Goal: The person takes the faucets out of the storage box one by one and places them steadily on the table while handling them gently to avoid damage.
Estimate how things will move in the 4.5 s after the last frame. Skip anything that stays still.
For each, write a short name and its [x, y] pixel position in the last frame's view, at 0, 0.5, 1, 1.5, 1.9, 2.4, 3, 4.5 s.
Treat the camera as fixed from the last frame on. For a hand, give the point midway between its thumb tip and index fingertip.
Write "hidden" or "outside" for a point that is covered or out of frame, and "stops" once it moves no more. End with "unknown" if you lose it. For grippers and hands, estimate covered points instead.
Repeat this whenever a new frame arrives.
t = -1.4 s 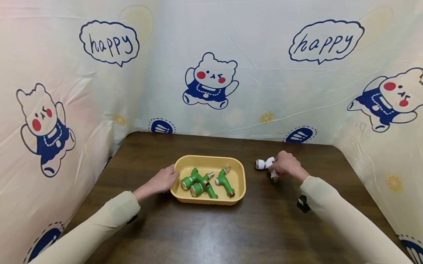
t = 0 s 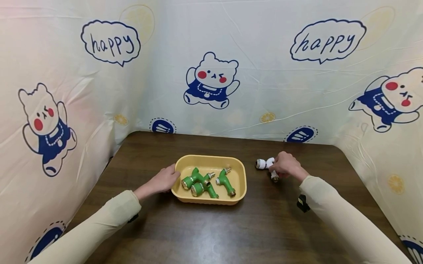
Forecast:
right hand: [266, 171] [266, 171] [266, 172] [266, 172] [266, 171] [267, 168] [267, 163] [251, 162]

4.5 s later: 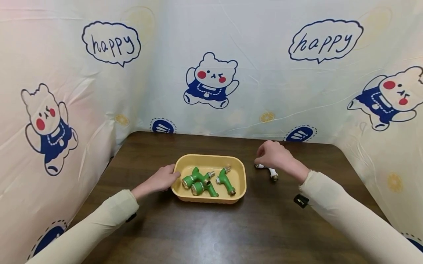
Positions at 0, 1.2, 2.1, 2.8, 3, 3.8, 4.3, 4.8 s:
right hand: [251, 161] [234, 165] [222, 169] stops

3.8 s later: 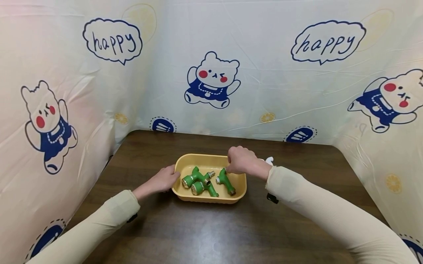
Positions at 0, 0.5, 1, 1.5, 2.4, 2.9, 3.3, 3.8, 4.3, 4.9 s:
right hand: [224, 168] [224, 170] [224, 171] [223, 172] [222, 174] [221, 177] [220, 180] stops

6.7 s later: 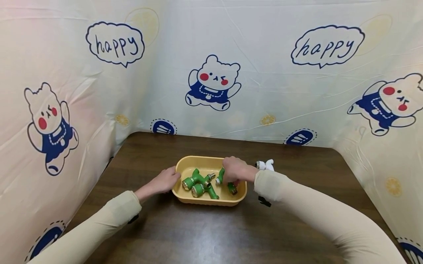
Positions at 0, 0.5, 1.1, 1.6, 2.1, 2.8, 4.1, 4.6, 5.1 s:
green faucet: [227, 181] [227, 181] [226, 181] [227, 181] [227, 181] [228, 182] [232, 178] stops
right hand: [220, 181] [220, 181] [220, 182] [220, 181] [221, 181] [221, 182] [227, 180] [228, 180] [230, 180]

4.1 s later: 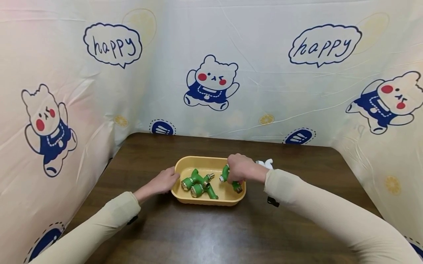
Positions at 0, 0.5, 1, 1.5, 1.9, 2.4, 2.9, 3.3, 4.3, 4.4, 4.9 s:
green faucet: [231, 178] [232, 178] [234, 177] [236, 177] [238, 176] [240, 177] [244, 177] [248, 177] [256, 179] [258, 179] [261, 180]
right hand: [226, 180] [227, 180] [229, 180] [232, 179] [234, 180] [236, 181] [240, 180] [244, 181] [253, 183] [254, 183] [257, 185]

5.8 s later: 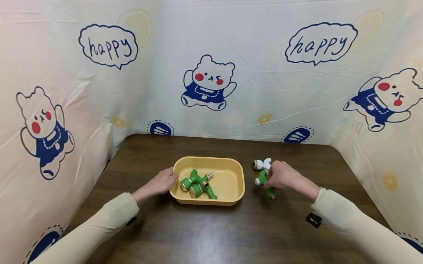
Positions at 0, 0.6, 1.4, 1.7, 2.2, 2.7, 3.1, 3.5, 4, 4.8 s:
green faucet: [266, 182] [271, 183] [276, 183] [279, 183] [281, 183] [284, 182] [286, 181] [288, 180] [289, 179] [294, 178]
right hand: [261, 188] [266, 189] [271, 190] [275, 190] [276, 189] [280, 189] [282, 188] [284, 187] [286, 185] [290, 183]

